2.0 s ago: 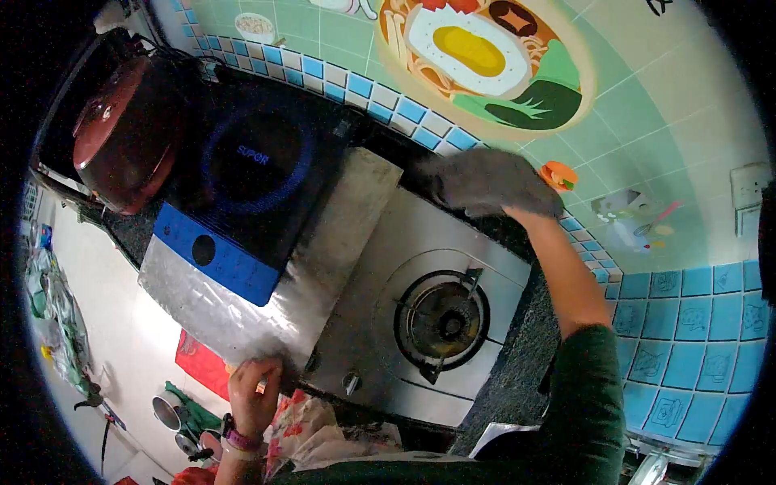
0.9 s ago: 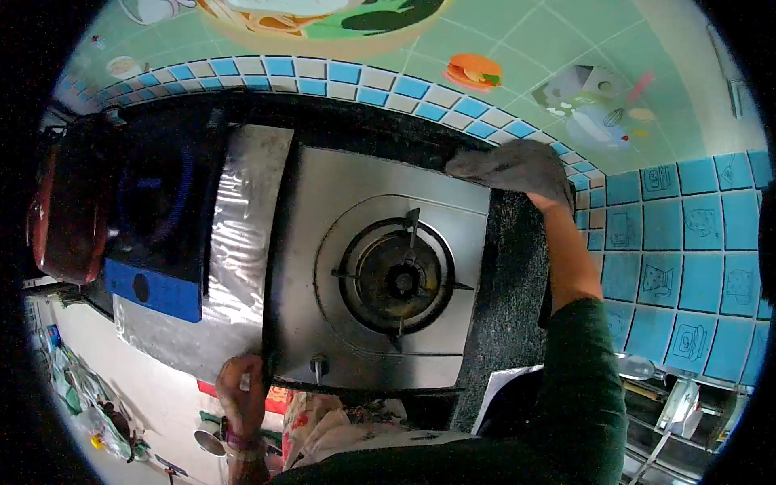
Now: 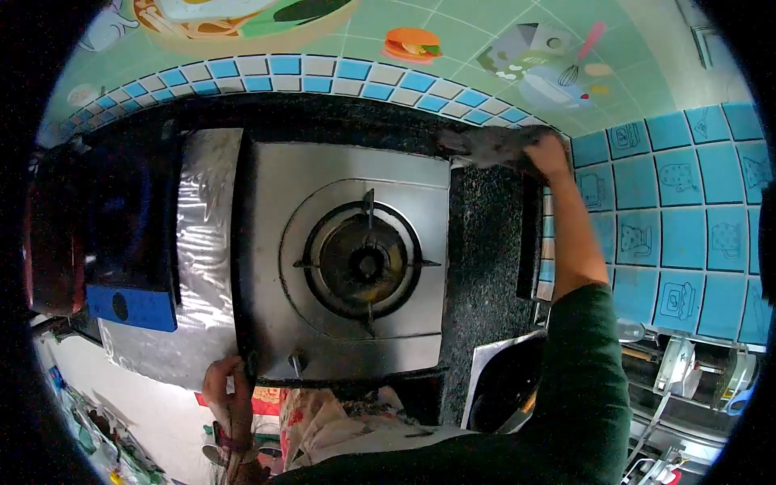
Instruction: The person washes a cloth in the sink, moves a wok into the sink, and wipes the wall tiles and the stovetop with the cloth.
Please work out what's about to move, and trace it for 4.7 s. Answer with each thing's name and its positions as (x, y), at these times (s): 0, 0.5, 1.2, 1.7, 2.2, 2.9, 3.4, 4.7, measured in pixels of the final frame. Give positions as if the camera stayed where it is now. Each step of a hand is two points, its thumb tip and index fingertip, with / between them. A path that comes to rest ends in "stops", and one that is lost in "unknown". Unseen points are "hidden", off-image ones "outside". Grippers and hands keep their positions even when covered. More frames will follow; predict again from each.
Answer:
grey cleaning cloth: (503, 145) (637, 96) (539, 198) (668, 138) (547, 214) (720, 244) (689, 268) hidden
left hand: (235, 367)/(234, 363) (241, 358)/(238, 355) (233, 371)/(232, 367) (238, 369)/(238, 365) (247, 386)/(247, 383) (254, 382)/(254, 379) (247, 389)/(247, 387) (256, 363)/(252, 337)
right hand: (522, 146)/(524, 135) (638, 92)/(664, 96) (539, 209)/(545, 191) (640, 129)/(661, 117) (541, 221)/(546, 202) (703, 235)/(730, 222) (699, 276)/(717, 253) unknown

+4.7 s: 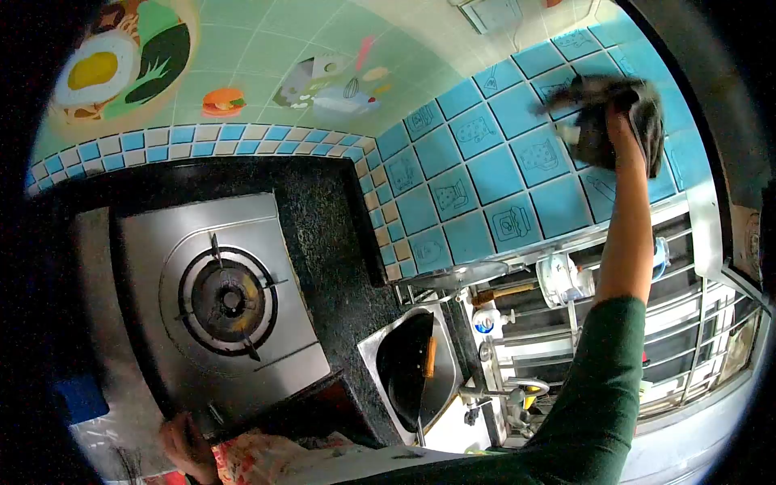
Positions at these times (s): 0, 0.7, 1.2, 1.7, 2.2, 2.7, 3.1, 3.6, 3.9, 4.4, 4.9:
grey cleaning cloth: (616, 119) (512, 88) (579, 148) (545, 80) (569, 93) (589, 151) (558, 89) (560, 80) (459, 115) (543, 138) (516, 83)
left hand: (186, 431)/(172, 408) (182, 424)/(174, 416) (186, 424)/(180, 417) (184, 418)/(178, 412) (184, 414)/(175, 410) (186, 415)/(178, 413) (185, 418)/(179, 413) (186, 416)/(179, 413) (182, 424)/(177, 418) stops
right hand: (601, 95)/(623, 86) (500, 68)/(527, 53) (569, 147)/(585, 137) (532, 71)/(555, 59) (549, 74)/(573, 67) (586, 135)/(614, 123) (554, 89)/(583, 77) (549, 52)/(566, 48) (451, 105)/(461, 79) (547, 111)/(558, 98) (510, 67)/(531, 59)

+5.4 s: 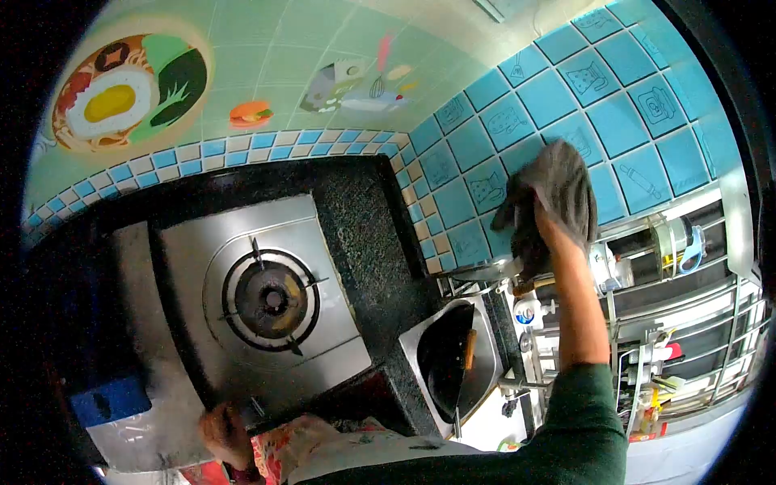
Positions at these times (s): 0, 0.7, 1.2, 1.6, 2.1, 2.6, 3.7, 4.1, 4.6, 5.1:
grey cleaning cloth: (552, 200) (568, 194) (531, 117) (607, 158) (464, 127) (529, 201) (426, 255) (601, 135) (527, 157) (516, 101)
right hand: (536, 186)/(551, 155) (551, 186)/(568, 158) (521, 108)/(531, 85) (605, 142)/(617, 117) (455, 107)/(472, 88) (521, 189)/(537, 163) (422, 253)/(426, 232) (580, 116)/(595, 102) (526, 155)/(541, 128) (513, 87)/(529, 72)

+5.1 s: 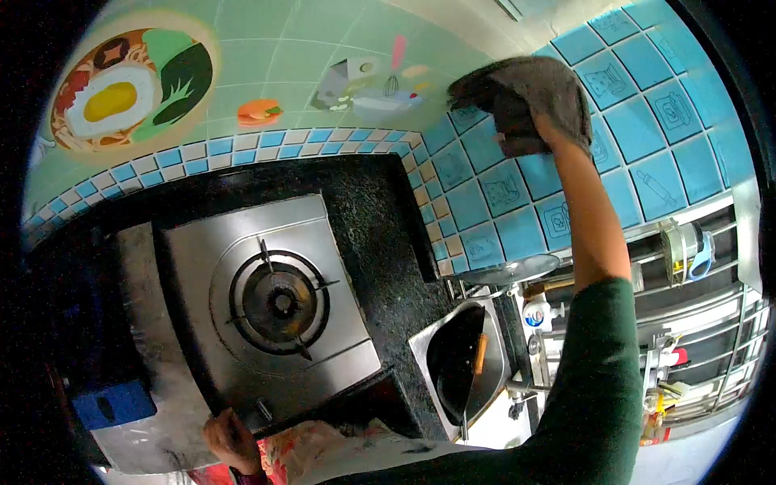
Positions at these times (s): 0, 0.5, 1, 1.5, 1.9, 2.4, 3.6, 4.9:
grey cleaning cloth: (533, 102) (549, 113) (590, 137) (377, 192) (334, 186) (185, 211) (182, 241) (210, 329)
right hand: (531, 88)/(546, 73) (540, 96)/(559, 80) (556, 107)/(578, 93) (375, 188)/(384, 178) (315, 185)/(323, 175) (160, 238)/(180, 222) (199, 244)/(199, 244) (213, 371)/(220, 360)

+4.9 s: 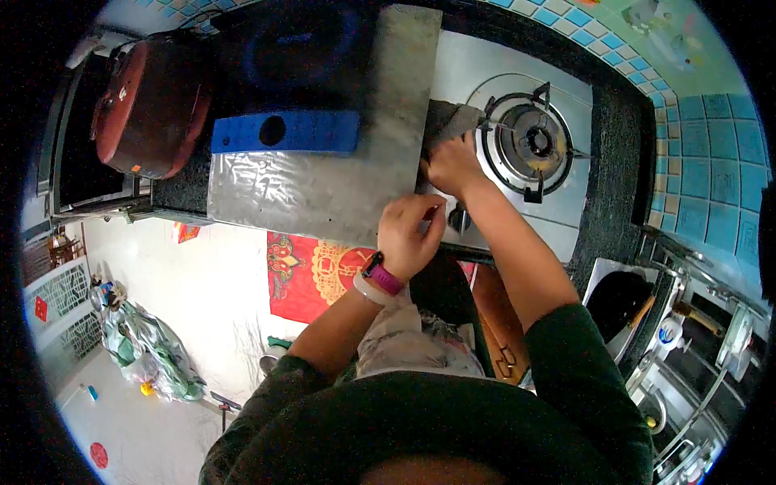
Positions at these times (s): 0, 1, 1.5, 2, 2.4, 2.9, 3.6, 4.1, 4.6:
grey cleaning cloth: (451, 127) (469, 52) (458, 82) (447, 158) (453, 157) (447, 177) (443, 222) (511, 241) (498, 199)
left hand: (439, 212)/(439, 204) (438, 217)/(439, 208) (438, 215)/(438, 207) (434, 209)/(434, 199) (430, 205)/(429, 198) stops
right hand: (428, 163)/(437, 161) (439, 73)/(439, 69) (431, 113)/(435, 114) (440, 197)/(444, 193) (450, 178)/(457, 168) (445, 227)/(440, 211) (420, 285)/(420, 268) (506, 265)/(512, 256) (485, 232)/(497, 223)

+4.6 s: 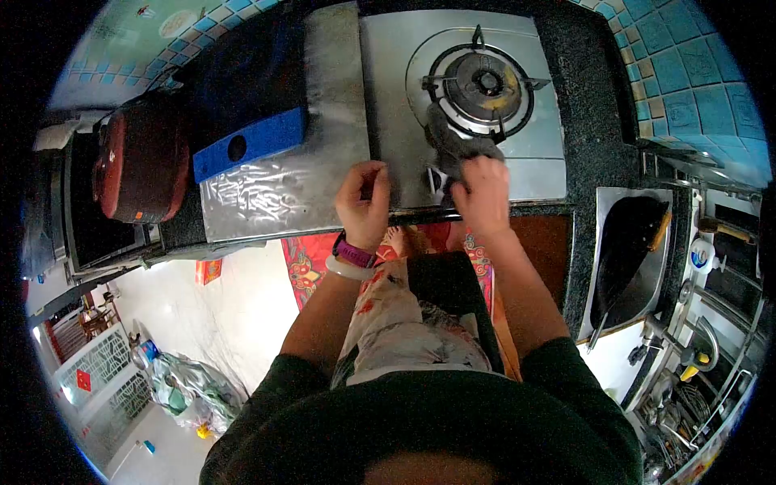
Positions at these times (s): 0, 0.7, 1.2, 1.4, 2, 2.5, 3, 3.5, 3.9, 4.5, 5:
grey cleaning cloth: (458, 148) (500, 149) (584, 94) (597, 79) (600, 118) (493, 153) (499, 135) (420, 126) (535, 169) (491, 191) (498, 147)
black burner grate: (480, 91) (482, 90) (555, 42) (577, 34) (575, 51) stops
right hand: (456, 184)/(465, 172) (497, 137)/(514, 139) (601, 72)/(598, 71) (608, 64)/(611, 64) (602, 95)/(614, 91) (490, 145)/(490, 134) (519, 95)/(521, 91) (432, 157)/(424, 142) (548, 189)/(540, 177) (486, 212)/(487, 194) (495, 179)/(497, 151)

